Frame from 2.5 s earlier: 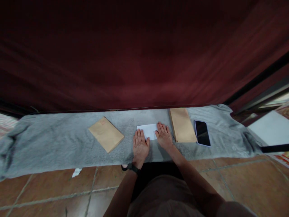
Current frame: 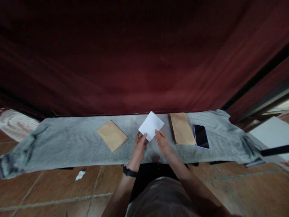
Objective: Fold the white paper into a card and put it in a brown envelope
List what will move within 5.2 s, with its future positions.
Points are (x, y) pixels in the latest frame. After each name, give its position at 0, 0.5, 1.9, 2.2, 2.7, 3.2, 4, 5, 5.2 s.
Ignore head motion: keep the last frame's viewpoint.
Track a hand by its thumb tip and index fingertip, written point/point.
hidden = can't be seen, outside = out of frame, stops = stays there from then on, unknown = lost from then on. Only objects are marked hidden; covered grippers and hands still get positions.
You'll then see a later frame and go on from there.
folded white paper: (151, 126) (149, 135) stops
left hand: (145, 134)/(142, 131) (141, 139)/(139, 128) (160, 140)/(159, 134) (159, 136)/(158, 130) (154, 134)/(151, 127) (148, 141)/(146, 133) (156, 150)/(153, 140) (160, 143)/(159, 135) (159, 139)/(158, 132)
right hand: (155, 131)/(150, 130) (160, 138)/(158, 132) (156, 148)/(156, 139) (156, 147)/(157, 139) (156, 148)/(157, 138) (156, 147)/(157, 138) (160, 148)/(158, 139) (160, 148)/(156, 144) (159, 149)/(156, 143)

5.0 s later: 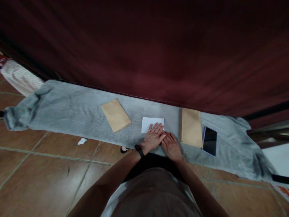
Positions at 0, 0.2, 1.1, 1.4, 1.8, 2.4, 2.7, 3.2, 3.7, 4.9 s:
left hand: (164, 136)/(164, 128) (164, 132)/(164, 124) (151, 128)/(148, 119) (151, 128)/(148, 119) (152, 128)/(148, 119) (154, 129)/(149, 118) (154, 129)/(149, 119) (166, 134)/(166, 125) (166, 128)/(165, 119) (149, 143)/(149, 132)
right hand: (163, 142)/(160, 136) (162, 142)/(160, 135) (159, 135)/(156, 129) (154, 131)/(155, 123) (159, 129)/(159, 122) (161, 136)/(160, 128) (163, 139)/(162, 131) (163, 139)/(161, 133) (164, 139)/(162, 132) (167, 138)/(163, 133)

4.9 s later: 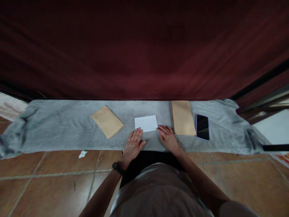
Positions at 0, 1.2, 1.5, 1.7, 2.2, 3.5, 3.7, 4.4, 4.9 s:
left hand: (144, 142)/(143, 131) (155, 138)/(155, 130) (157, 131)/(157, 124) (155, 127)/(154, 119) (142, 128)/(137, 120) (144, 130)/(138, 121) (141, 129)/(135, 118) (144, 132)/(146, 123) (154, 143)/(152, 131)
right hand: (161, 134)/(156, 130) (158, 137)/(156, 130) (157, 137)/(155, 131) (157, 137)/(155, 130) (157, 137)/(155, 130) (152, 129)/(148, 131) (153, 133)/(149, 136) (155, 138)/(153, 130) (155, 138)/(154, 130)

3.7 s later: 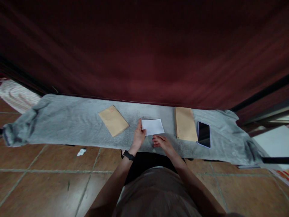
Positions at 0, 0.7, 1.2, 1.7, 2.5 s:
left hand: (145, 131)/(140, 119) (147, 134)/(150, 125) (157, 145)/(155, 133) (149, 144)/(146, 132) (147, 145)/(145, 136)
right hand: (157, 135)/(152, 138) (157, 140)/(156, 133) (158, 141)/(157, 133) (158, 140)/(157, 133) (142, 133)/(140, 128)

